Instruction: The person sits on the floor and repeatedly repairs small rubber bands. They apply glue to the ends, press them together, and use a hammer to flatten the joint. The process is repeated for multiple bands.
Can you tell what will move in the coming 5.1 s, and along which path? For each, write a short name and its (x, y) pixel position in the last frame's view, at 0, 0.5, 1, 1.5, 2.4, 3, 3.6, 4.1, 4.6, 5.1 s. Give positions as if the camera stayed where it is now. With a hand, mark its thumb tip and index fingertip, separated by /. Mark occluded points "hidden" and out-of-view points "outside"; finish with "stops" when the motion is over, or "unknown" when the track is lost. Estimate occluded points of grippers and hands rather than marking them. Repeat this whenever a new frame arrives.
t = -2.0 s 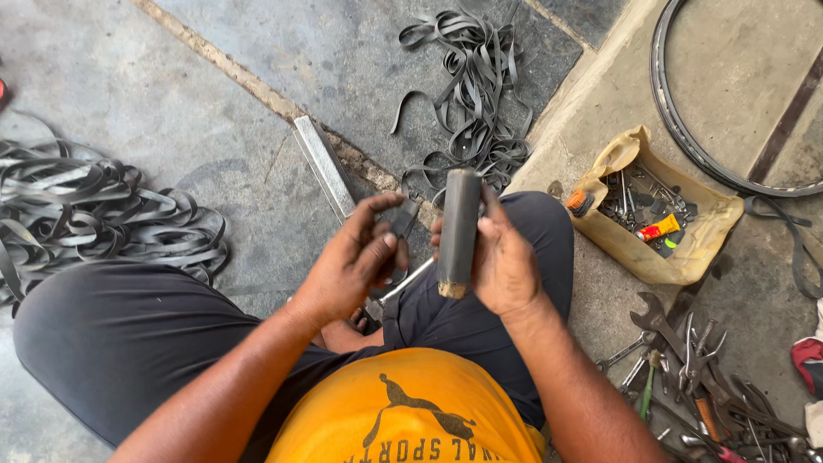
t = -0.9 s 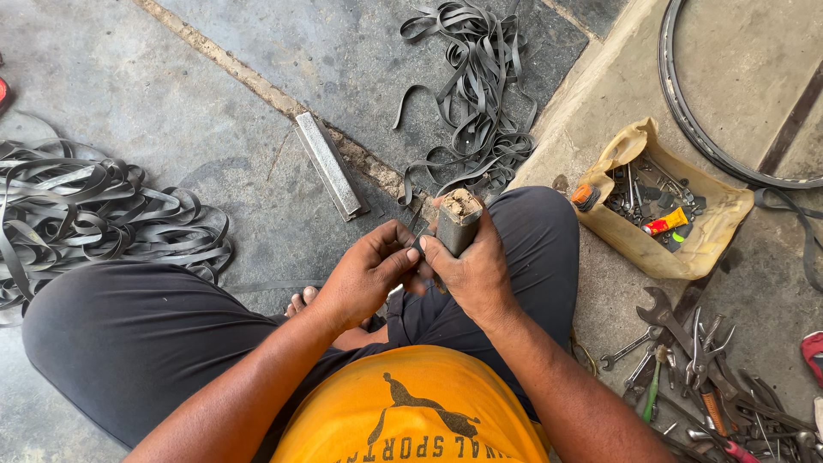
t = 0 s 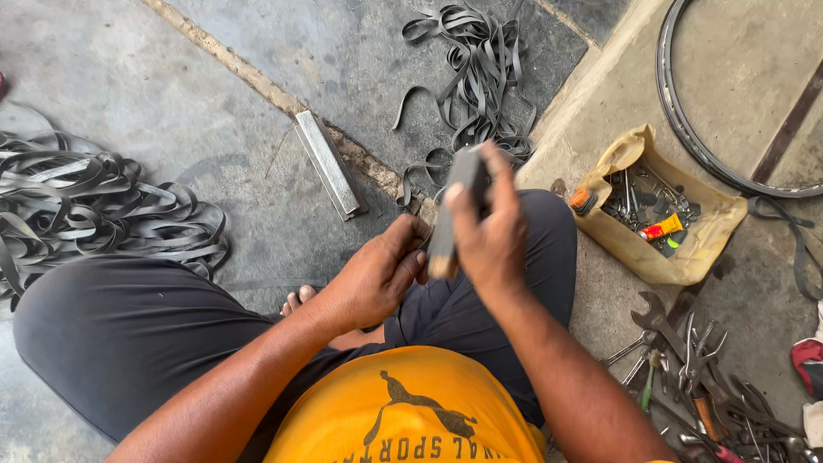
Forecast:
dark sanding block with wooden core: (457, 212) (485, 192) (476, 213) (445, 272) (431, 301) (470, 208) (447, 262) (432, 297) (616, 245) (611, 276)
small dark rubber piece: (423, 239) (436, 247) (421, 235) (418, 237) hidden hidden (422, 235) (427, 233) (432, 230) (437, 228)
left hand: (422, 256)/(425, 245) (430, 263)/(436, 248) (413, 248)/(421, 235) (408, 249)/(424, 234) (411, 249)/(420, 237) (431, 266)/(432, 260) (414, 248)/(425, 233) (410, 250)/(422, 229) (377, 202)/(380, 195) (436, 236)/(447, 212)
right hand: (456, 193)/(491, 153) (479, 172)/(526, 132) (473, 201)/(505, 159) (446, 243)/(482, 186) (420, 277)/(456, 208) (467, 203)/(507, 158) (446, 226)/(486, 169) (416, 264)/(454, 196) (598, 264)/(638, 214) (542, 273)/(525, 243)

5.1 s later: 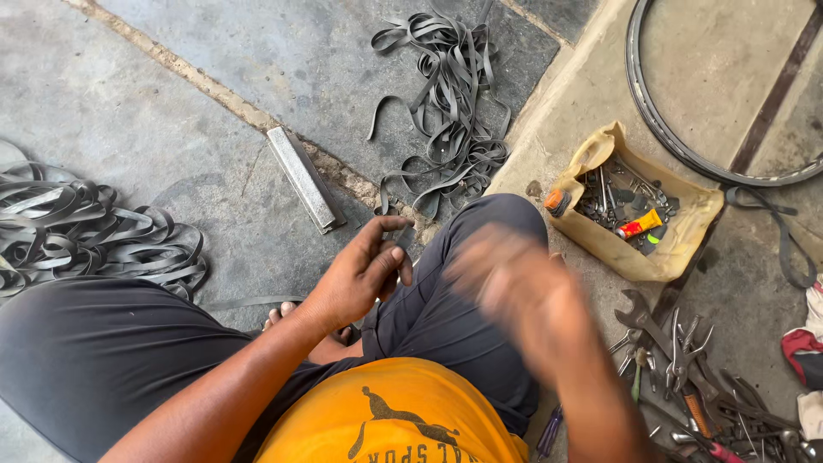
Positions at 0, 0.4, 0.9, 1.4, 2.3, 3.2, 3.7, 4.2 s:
dark sanding block with wooden core: (579, 270) (574, 300) stops
small dark rubber piece: (400, 239) (408, 243) (439, 257) (449, 279) (454, 254) (445, 247) (437, 242) (434, 240)
yellow and red glue tube: (639, 225) (639, 225) (639, 225) (639, 225) (637, 224) (445, 284) (437, 278) (439, 275)
small black glue cap: hidden hidden hidden (665, 235) hidden hidden hidden (468, 286)
left hand: (399, 248)/(409, 223) (404, 263)/(404, 209) (418, 266)/(423, 279) (437, 284)/(432, 300) (441, 262)/(445, 282) (434, 254)/(449, 270) (428, 249)/(440, 264) (427, 247)/(440, 263)
right hand: (500, 277)/(484, 248) (455, 225)/(450, 212) (431, 260)/(443, 260) (452, 271)/(459, 283) (614, 237)/(618, 237) (462, 272)/(465, 260) (460, 284)/(453, 256) (462, 280)/(468, 257)

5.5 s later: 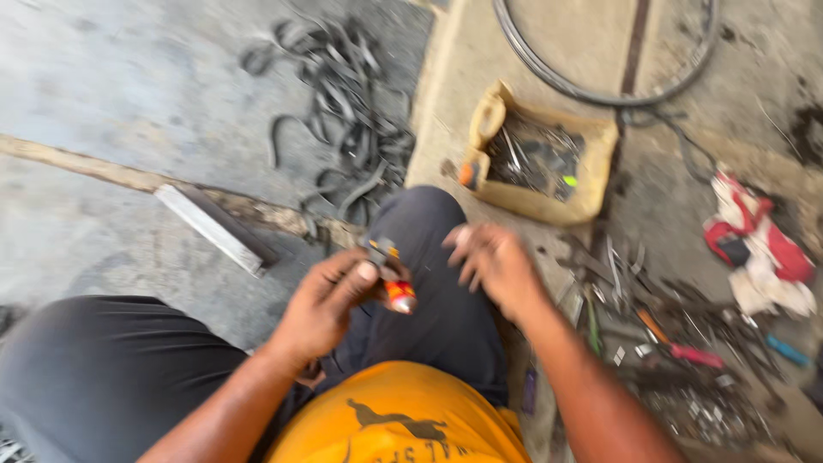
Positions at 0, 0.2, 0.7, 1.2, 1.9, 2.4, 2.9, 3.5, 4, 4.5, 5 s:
small dark rubber piece: (379, 253) (381, 261) (363, 257) (360, 269) (359, 273) (362, 270) (365, 271) (355, 262) (352, 257) (370, 251) (369, 251)
yellow and red glue tube: (392, 280) (397, 290) (429, 212) (398, 223) (397, 226) (405, 219) (404, 219) (404, 244) (361, 275) (379, 271) (375, 272)
small black glue cap: (520, 255) (533, 252) (533, 252) (533, 252) (533, 252) (533, 252) (533, 252) hidden hidden hidden (397, 271)
left hand: (370, 267)/(395, 275) (370, 279)/(395, 288) (351, 271)/(373, 279) (352, 277)/(369, 264) (349, 279)/(369, 271) (349, 281)/(367, 257) (351, 282)/(366, 258) (345, 272)/(357, 266) (347, 264)/(355, 266) (362, 259)/(368, 258) (361, 261)/(368, 263)
right hand: (466, 239)/(456, 246) (414, 262)/(396, 285) (433, 215)/(431, 194) (391, 236)/(411, 189) (389, 240)/(412, 193) (396, 232)/(419, 186) (396, 233)/(422, 184) (410, 220)/(392, 205) (518, 222)/(524, 214) (492, 239)/(493, 228) (403, 275)/(400, 263)

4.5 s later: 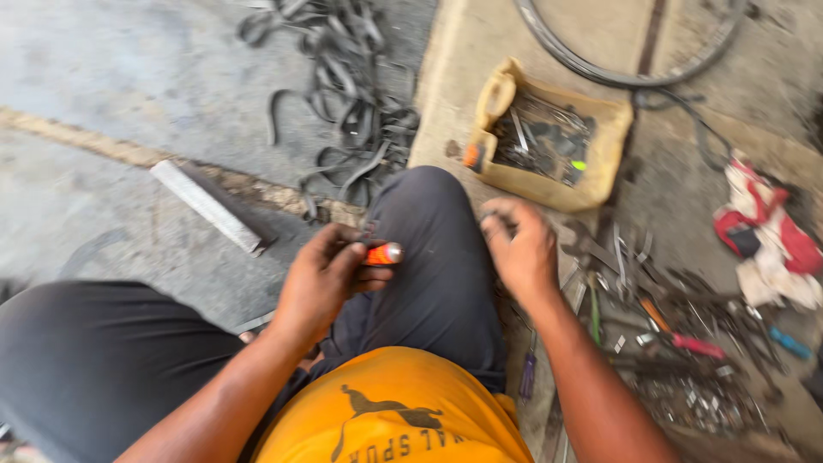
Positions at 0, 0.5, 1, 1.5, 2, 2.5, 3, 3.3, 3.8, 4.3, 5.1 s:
dark sanding block with wooden core: (499, 239) (499, 239) (499, 239) (494, 236) (489, 234) (507, 217) (416, 265) stops
small dark rubber piece: (366, 235) (366, 236) (363, 237) (354, 229) (374, 251) (400, 259) (417, 260) (417, 261) (414, 268) stops
yellow and red glue tube: (375, 256) (373, 257) (373, 261) (418, 221) (496, 148) stops
small black glue cap: hidden (395, 256) (438, 220) (473, 191) (502, 166) stops
left hand: (358, 244)/(365, 243) (357, 245)/(365, 248) (355, 246)/(362, 247) (347, 246)/(355, 246) (361, 261)/(368, 263) (389, 269)/(391, 271) (404, 268)/(402, 259) (405, 276)/(411, 247) (407, 281)/(412, 248) stops
right hand: (492, 226)/(494, 214) (400, 261)/(397, 248) (390, 254)/(390, 234) (457, 219)/(454, 205) (490, 230)/(510, 213) (539, 214)/(498, 223) (415, 291)/(434, 253) (439, 280)/(441, 250) (423, 297)/(417, 268) (417, 304)/(420, 268) (414, 315)/(421, 265)

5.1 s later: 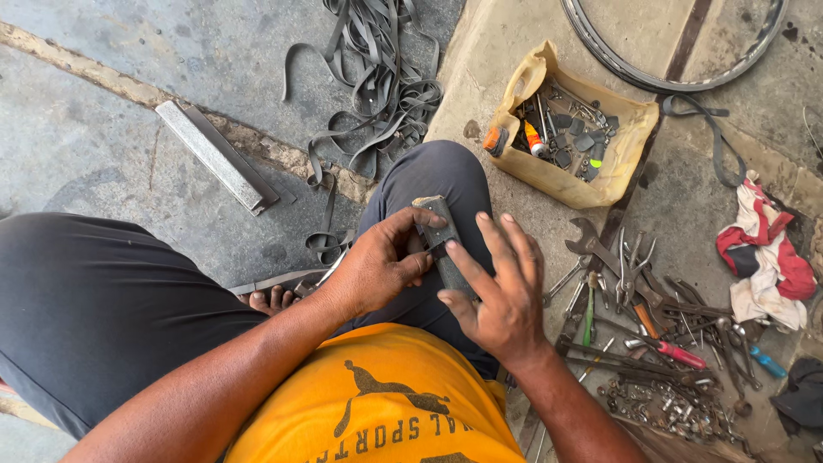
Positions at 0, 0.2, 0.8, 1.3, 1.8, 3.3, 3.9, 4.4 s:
dark sanding block with wooden core: (445, 248) (445, 250) (445, 246) (444, 245) (443, 247) (446, 247) (480, 230) (571, 152)
small dark rubber piece: (441, 248) (440, 250) (440, 248) (438, 249) (438, 251) (440, 249) (420, 214) (363, 185)
left hand: (429, 260)/(441, 225) (429, 262)/(441, 225) (428, 264)/(439, 225) (427, 264)/(438, 223) (430, 265)/(439, 227) (431, 262)/(439, 225) (408, 227)/(412, 194) (358, 194)/(359, 192)
right hand: (440, 292)/(451, 244) (442, 293)/(449, 246) (447, 292)/(453, 239) (443, 294)/(450, 241) (442, 296)/(448, 246) (440, 296)/(449, 238) (482, 263)/(520, 210) (582, 172)/(604, 135)

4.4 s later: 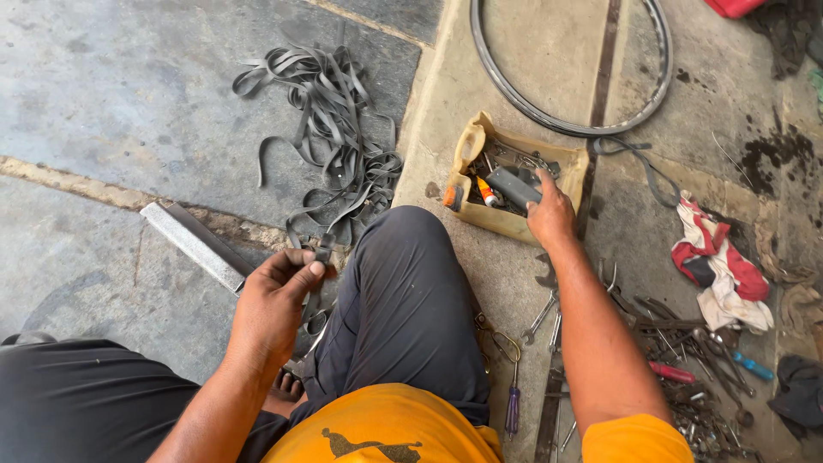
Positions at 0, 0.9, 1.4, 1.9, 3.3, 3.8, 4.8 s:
dark sanding block with wooden core: (516, 189) (503, 207) stops
small dark rubber piece: (321, 255) (216, 235) (185, 236) (206, 233) (190, 226) (281, 260) (276, 343)
left hand: (318, 264)/(319, 262) (215, 253)/(206, 246) (196, 253)/(188, 248) (214, 251)/(200, 243) (195, 245)/(193, 236) (257, 281)/(253, 275) outside
right hand: (531, 204)/(542, 169) (248, 361)/(228, 316) (247, 376)/(233, 350) (251, 357)/(226, 324) (252, 386)/(266, 376) (289, 282)/(272, 262) outside

